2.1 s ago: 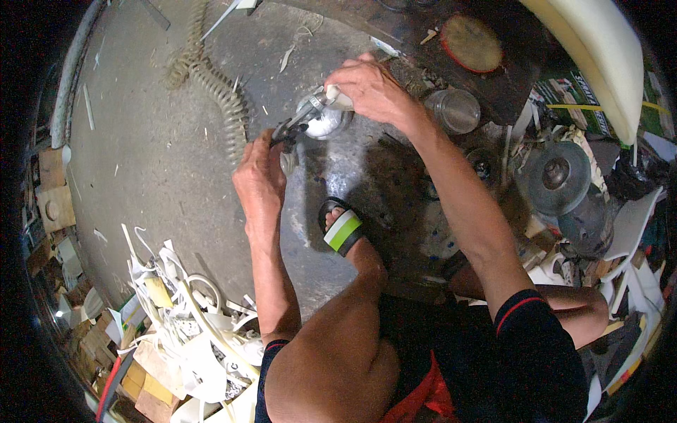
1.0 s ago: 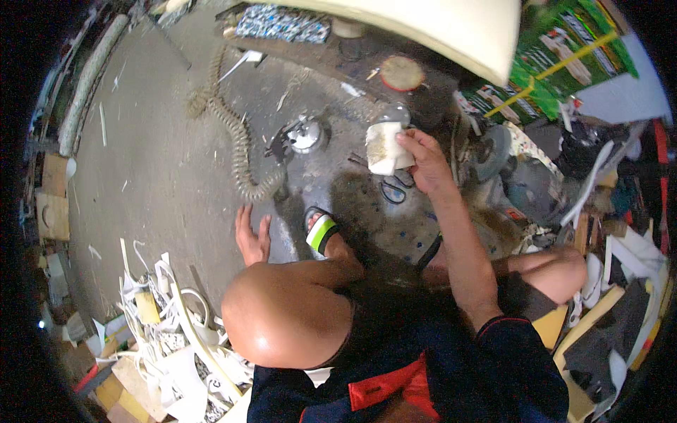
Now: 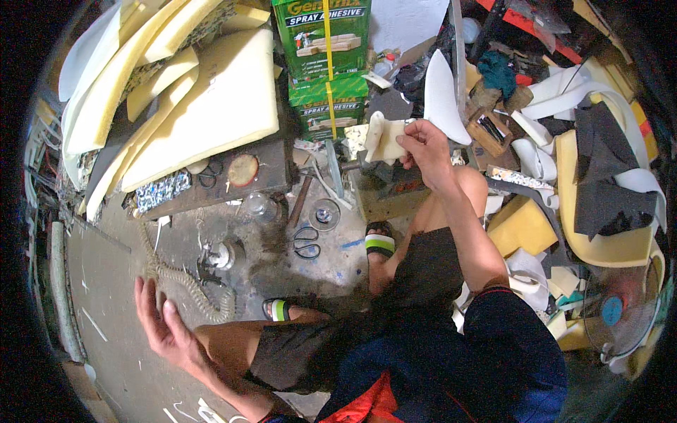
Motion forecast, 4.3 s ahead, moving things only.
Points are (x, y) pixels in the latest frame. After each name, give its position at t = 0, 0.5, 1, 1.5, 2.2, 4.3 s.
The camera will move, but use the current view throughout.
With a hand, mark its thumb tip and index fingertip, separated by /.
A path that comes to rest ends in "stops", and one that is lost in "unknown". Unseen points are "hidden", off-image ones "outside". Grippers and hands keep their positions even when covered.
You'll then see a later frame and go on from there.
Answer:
small stained foam scrap: (386, 139) (421, 37) (406, 31) (408, 48) (441, 44) (394, 78)
left hand: (162, 303)/(143, 284) (188, 290)/(174, 278) (181, 311)/(163, 305) (178, 306)/(165, 300) (179, 293)/(166, 284) (188, 324)/(178, 325)
right hand: (398, 136)/(403, 133) (432, 37)/(438, 38) (415, 24)/(422, 26) (421, 43)/(422, 43) (458, 46)/(458, 47) (408, 75)/(407, 72)

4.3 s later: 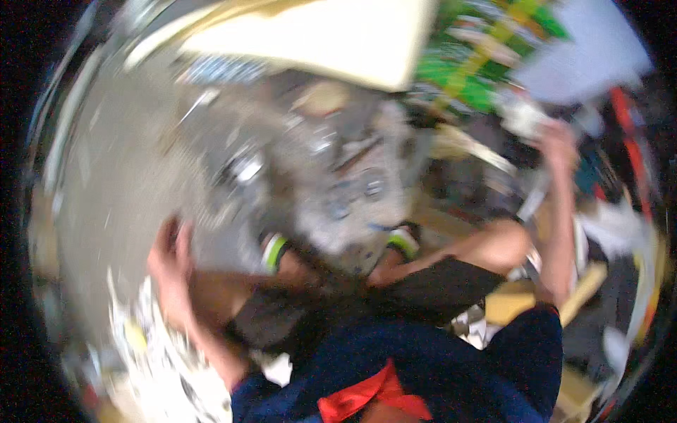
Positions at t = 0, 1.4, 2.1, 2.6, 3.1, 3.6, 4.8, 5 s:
metal spray gun with cup: (244, 169) (253, 157) (246, 155) (234, 168) (250, 149) (242, 169) (229, 179) (228, 179)
coiled air hose: (206, 196) (215, 185) (216, 177) (213, 178) (208, 190) (185, 169) stops
left hand: (183, 225)/(170, 218) (276, 192)/(268, 187) (258, 192)/(270, 198) (243, 206)/(246, 215) (171, 203)/(165, 206) (222, 181)/(218, 177) (209, 185)/(202, 174) (202, 186)/(190, 177)
right hand: (534, 125)/(534, 121) (254, 150)/(272, 121) (244, 152)/(245, 113) (247, 158)/(260, 125) (251, 150)/(256, 118) (230, 187)/(248, 157) (298, 131)/(302, 122) (293, 125)/(297, 115)

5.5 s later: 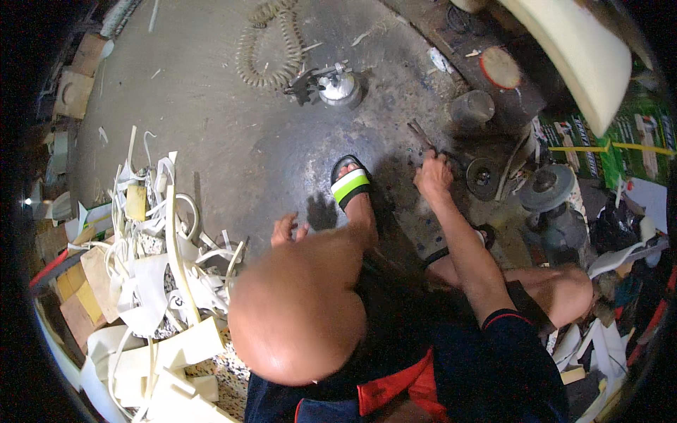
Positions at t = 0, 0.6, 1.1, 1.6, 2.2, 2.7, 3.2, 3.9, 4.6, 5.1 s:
long cream foam strip: (175, 249) (175, 249) (178, 254) (130, 254) (175, 244) (148, 254) hidden hidden hidden hidden
white foam offcut with long looped strip: hidden (271, 329) (271, 329) (271, 329) (271, 329) (271, 329) (271, 329) (271, 337) (290, 328) (291, 317)
left hand: (302, 229)/(295, 217) (282, 301)/(276, 298) (213, 293)/(218, 295) (172, 319)/(169, 319) (193, 308)/(199, 309) (184, 307)/(184, 304) (236, 301)/(226, 298) (237, 319)/(234, 319) (295, 297)/(285, 294) (280, 314)/(281, 315)
right hand: (419, 170)/(431, 155) (428, 152)/(437, 145) (462, 118)/(466, 120) (438, 144)/(448, 137) (411, 158)/(420, 151) (428, 144)/(432, 144) (434, 145)/(439, 144) (436, 148)/(441, 151) stops

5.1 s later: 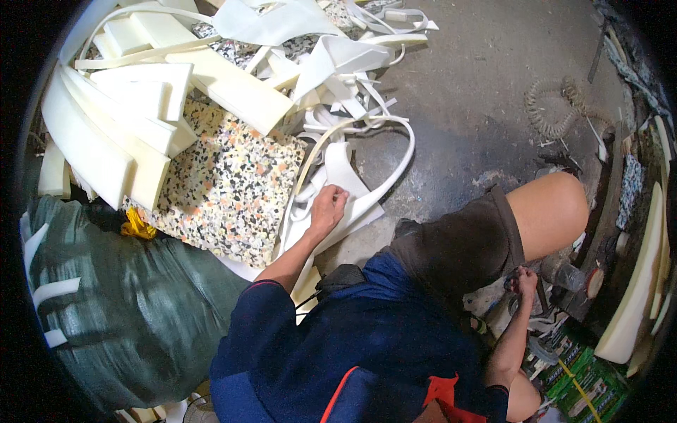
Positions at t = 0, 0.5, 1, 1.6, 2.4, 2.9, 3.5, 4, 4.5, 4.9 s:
white foam offcut with long looped strip: (354, 209) (334, 224) (333, 223) (342, 195) (323, 200) (320, 185) (315, 231) (326, 213) (388, 216) (460, 322)
white foam piece with thin tail: hidden hidden hidden hidden (264, 247) (245, 191) (265, 211) (300, 197) (380, 122) (530, 125)
left hand: (345, 194)/(340, 194) (313, 260)/(306, 263) (316, 258)/(304, 251) (333, 231)/(326, 230) (267, 231)/(267, 224) (215, 164)/(221, 156) (247, 188)/(258, 180) (296, 209)/(300, 183) (326, 183)/(310, 128) (490, 118)/(493, 116)
right hand: (522, 265)/(520, 271) (526, 264)/(527, 260) (523, 267)/(525, 266) (507, 260)/(508, 264) (500, 259)/(500, 260) (560, 228)/(562, 223) (293, 217)/(293, 187) (319, 201)/(320, 195) (403, 82)/(403, 72) (564, 180)/(569, 161)

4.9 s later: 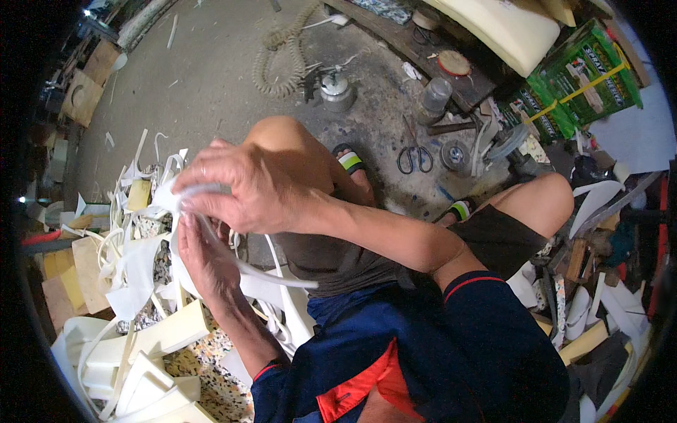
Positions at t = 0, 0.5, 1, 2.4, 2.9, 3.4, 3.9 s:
white foam piece with thin tail: (178, 201) (310, 102) (369, 118) (350, 91) (362, 88) (347, 88) (346, 91)
left hand: (185, 217)/(194, 202) (314, 131)/(307, 126) (372, 118)/(373, 124) (313, 79)/(308, 75) stops
right hand: (188, 205)/(184, 190) (341, 143)/(338, 107) (385, 135)/(376, 112) (356, 96)/(348, 87) (372, 94)/(363, 85) (354, 89)/(344, 85) (358, 99)/(349, 95)

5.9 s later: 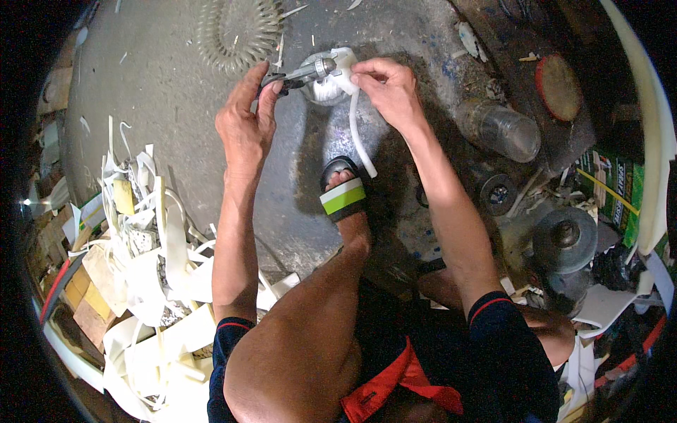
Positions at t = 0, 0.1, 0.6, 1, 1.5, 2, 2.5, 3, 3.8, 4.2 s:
white foam piece with thin tail: (345, 70) (346, 64) (347, 64) (341, 60) (344, 65) (346, 64) (398, 60) (350, 38) (334, 67) (333, 68)
right hand: (357, 75)/(355, 64) (348, 70)/(355, 59) (348, 68)/(357, 58) (344, 77)/(350, 62) (341, 93)/(358, 64) (359, 74)/(361, 59) (413, 66)/(415, 57) (373, 35)/(372, 24) (349, 74)/(342, 63) (347, 72)/(340, 67)

